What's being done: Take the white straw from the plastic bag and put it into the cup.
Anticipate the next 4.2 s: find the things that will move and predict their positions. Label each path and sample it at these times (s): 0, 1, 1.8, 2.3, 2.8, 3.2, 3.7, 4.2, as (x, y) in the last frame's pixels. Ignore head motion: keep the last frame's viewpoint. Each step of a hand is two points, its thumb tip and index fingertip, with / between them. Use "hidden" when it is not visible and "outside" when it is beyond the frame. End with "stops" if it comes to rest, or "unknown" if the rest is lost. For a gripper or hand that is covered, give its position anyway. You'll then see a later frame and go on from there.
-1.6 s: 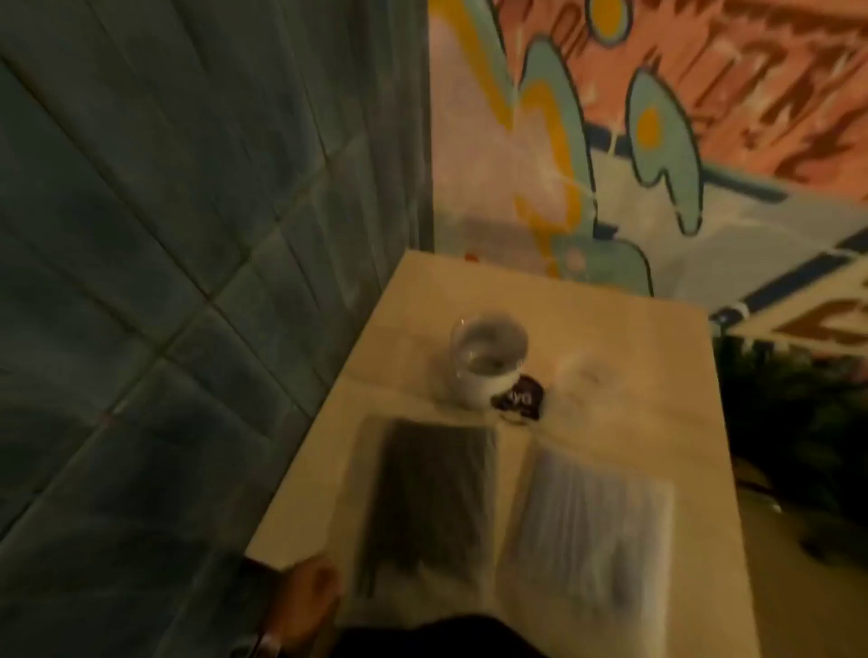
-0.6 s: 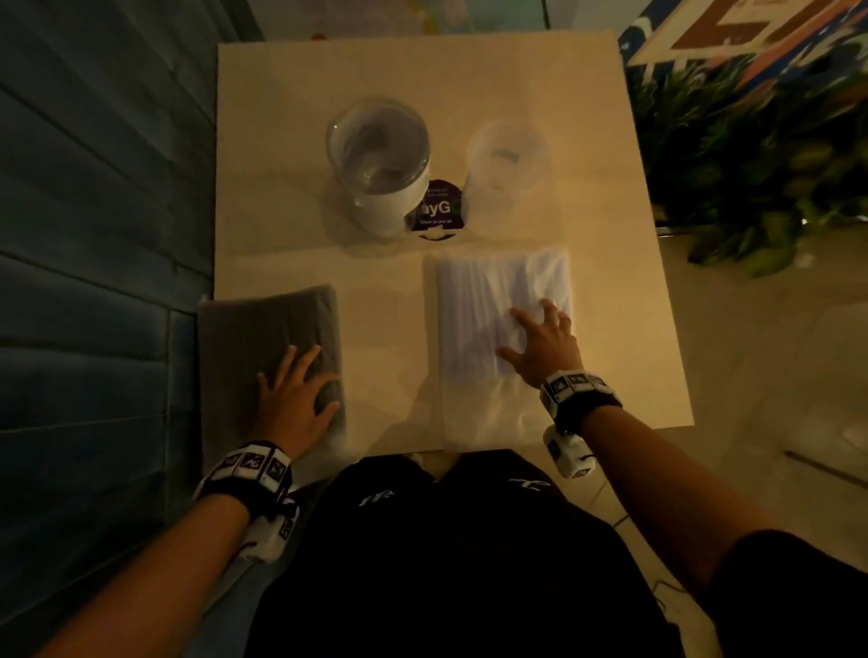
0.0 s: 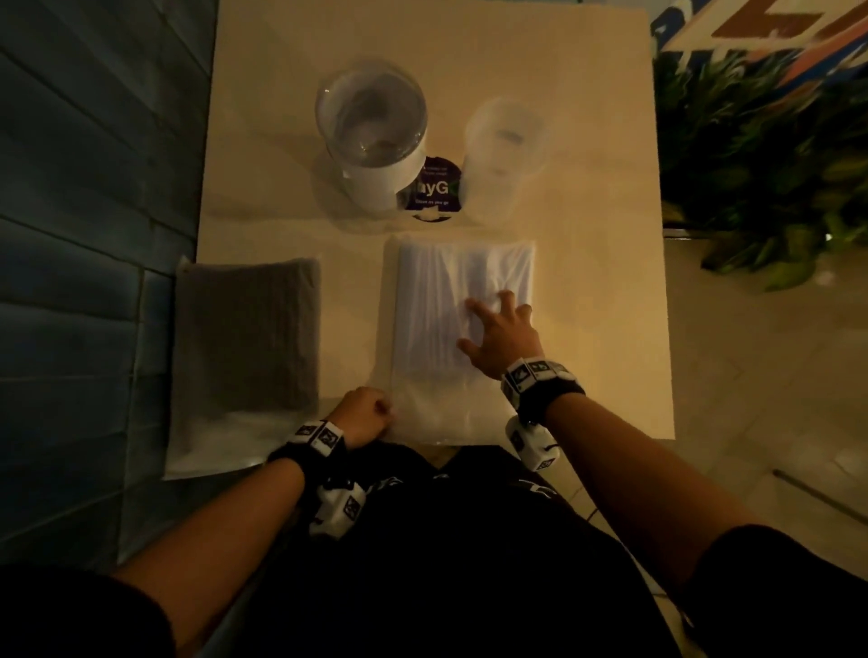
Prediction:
plastic bag of white straws: (461, 336) (441, 284) (462, 249) (362, 297) (469, 240) (452, 264) (449, 274) (441, 280)
left hand: (393, 421)/(387, 425) (326, 286)/(335, 285) (461, 256)/(451, 253) (512, 239)/(505, 236) (357, 263)/(350, 274) (372, 328)/(367, 322) (407, 265)/(385, 301) (462, 296)/(450, 320)
right hand: (459, 343)/(467, 303) (538, 283)/(537, 286) (524, 247)/(513, 244) (505, 247)/(496, 246) (587, 186)/(586, 184) (565, 189)/(559, 187) (508, 202)/(543, 207) (535, 251)/(538, 254)

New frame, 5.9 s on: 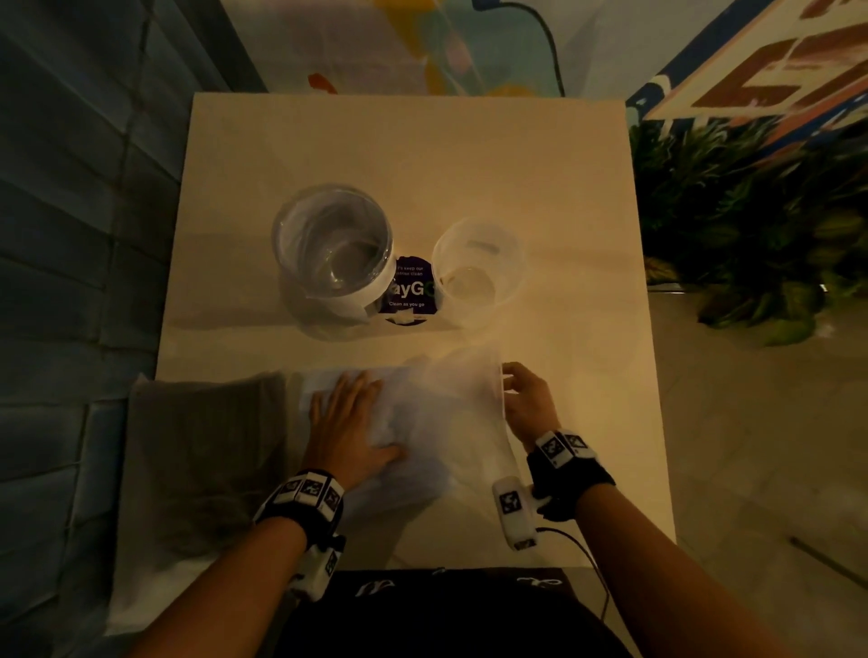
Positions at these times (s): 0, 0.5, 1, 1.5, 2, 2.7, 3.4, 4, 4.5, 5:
plastic bag of white straws: (404, 431) (409, 427) (409, 432) (405, 442) (399, 444) (408, 461) (408, 461) (408, 461) (407, 455) (400, 455)
bundle of white straws: hidden hidden hidden (517, 383) (506, 386) (633, 354) (468, 402) (384, 386) stops
left hand: (410, 448)/(379, 381) (424, 448)/(391, 377) (422, 449)/(388, 378) (404, 458)/(376, 392) (401, 461)/(373, 395) (440, 449)/(409, 370) (464, 428)/(436, 454) (396, 402)/(373, 436) (394, 406)/(378, 440) (396, 397)/(378, 432)
right hand: (487, 394)/(485, 377) (494, 398)/(515, 386) unknown

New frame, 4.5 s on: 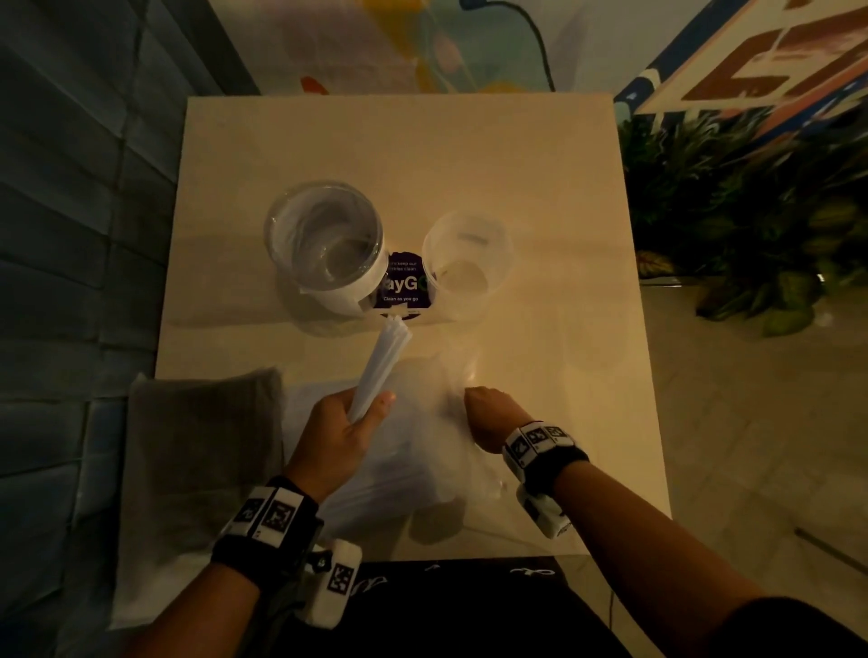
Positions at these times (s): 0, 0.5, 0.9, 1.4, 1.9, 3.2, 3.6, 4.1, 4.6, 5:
bundle of white straws: (374, 377) (373, 371) (368, 368) (334, 339) (280, 349) (418, 384) (461, 340) (535, 184) (503, 237) (470, 279)
few white straws: hidden (543, 418) (565, 397) (327, 351) (444, 382) hidden hidden hidden hidden hidden
left hand: (387, 394)/(373, 428) (390, 386)/(372, 421) (402, 379)/(386, 405) (399, 359)/(391, 368) (321, 340)/(328, 371) (439, 415)/(430, 415) (366, 345)/(439, 381) (466, 306)/(461, 289) (467, 324)/(469, 328) (470, 328)/(465, 327)
right hand: (467, 417)/(462, 412) (568, 443)/(570, 454) (598, 459)/(592, 474) (393, 417)/(399, 422) (455, 418)/(454, 432) (371, 395)/(370, 383) (422, 305)/(427, 334) (511, 146)/(513, 174) (476, 201)/(486, 222) (558, 197)/(564, 202)

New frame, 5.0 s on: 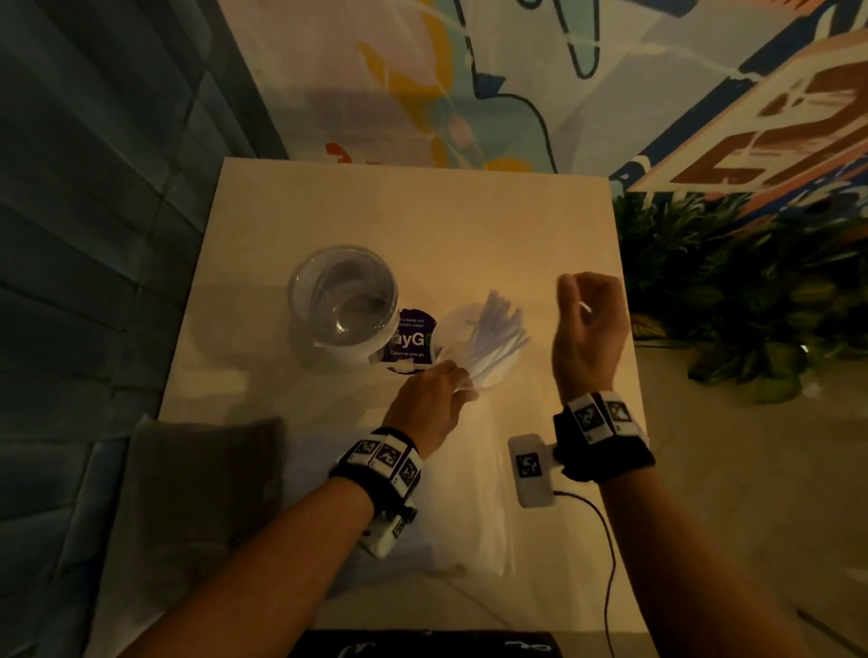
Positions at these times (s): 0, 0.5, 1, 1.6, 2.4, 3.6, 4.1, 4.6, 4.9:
plastic bag of white straws: (404, 505) (405, 506) (388, 520) (391, 522) (393, 518) (399, 523) stops
bundle of white straws: hidden hidden hidden hidden (495, 451) (602, 430) (641, 427) (444, 452) (426, 469)
left hand: (475, 390)/(471, 388) (388, 512)/(361, 429) (374, 567)/(369, 470) (378, 562)/(368, 469) (385, 559)/(371, 465) (438, 532)/(405, 447) (458, 549)/(425, 458) (430, 496)/(437, 474) (435, 490)/(409, 537)
right hand: (564, 280)/(568, 284) (494, 483)/(483, 480) (443, 492)/(444, 469) (462, 469)/(456, 468) (470, 460)/(463, 458) (573, 419)/(567, 421) (606, 417)/(597, 418) (401, 491)/(403, 497) (451, 450)/(482, 380)

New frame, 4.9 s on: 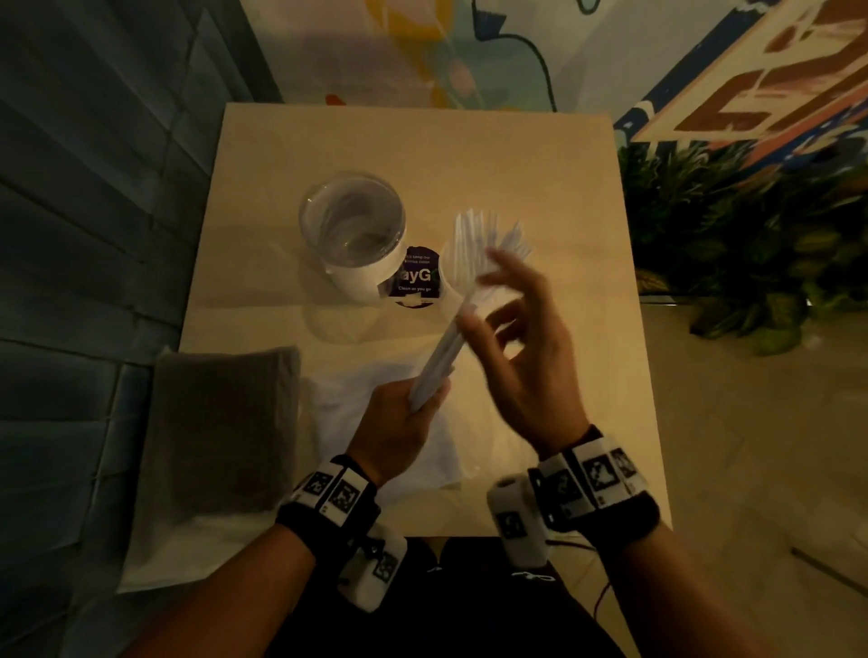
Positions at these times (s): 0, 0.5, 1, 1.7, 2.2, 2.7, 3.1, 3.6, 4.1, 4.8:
bundle of white straws: (438, 364) (356, 329) (372, 336) (525, 272) hidden hidden hidden hidden hidden hidden
left hand: (447, 383)/(425, 422) (401, 318)/(388, 368) (426, 340)/(416, 384) (434, 404)/(411, 417) (382, 441)/(371, 389) (385, 444)/(377, 388) (383, 439)/(379, 392) (383, 448)/(372, 403) stops
right hand: (464, 313)/(491, 253) (484, 325)/(444, 335) (446, 328)/(396, 356) (541, 190)/(535, 251) (515, 164)/(518, 179) (495, 415)/(493, 414) (454, 415)/(453, 406) (451, 422)/(452, 416) (475, 407)/(466, 400) (472, 403)/(468, 410)

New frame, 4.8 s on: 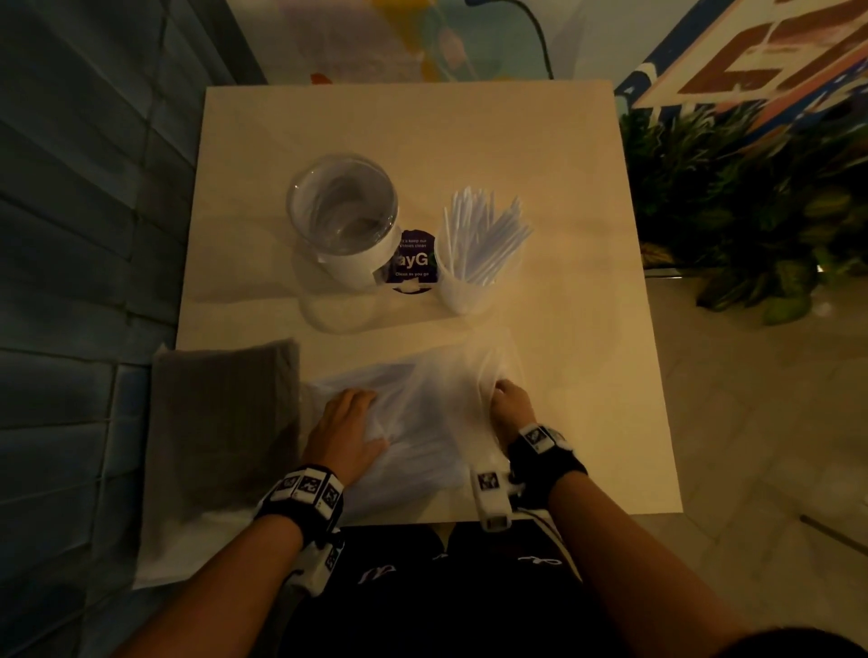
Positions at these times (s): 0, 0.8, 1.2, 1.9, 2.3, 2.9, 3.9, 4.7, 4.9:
bundle of white straws: hidden (514, 360) (519, 375) (589, 318) (458, 353) (447, 362) (419, 338) (474, 363) (533, 254)
left hand: (388, 436)/(375, 392) (387, 441)/(376, 395) (387, 439)/(375, 394) (399, 433)/(375, 390) (478, 410)/(464, 370) (456, 393)/(422, 422) (444, 370)/(432, 400) (405, 352)/(448, 373) (415, 365)/(436, 388)
right hand: (475, 388)/(471, 395) (500, 332)/(483, 352) (549, 324)/(527, 343) (588, 250)/(557, 300) (437, 299)/(434, 356) (458, 253)/(434, 255) (421, 343)/(403, 333) (420, 330)/(447, 384) (506, 189)/(497, 249)

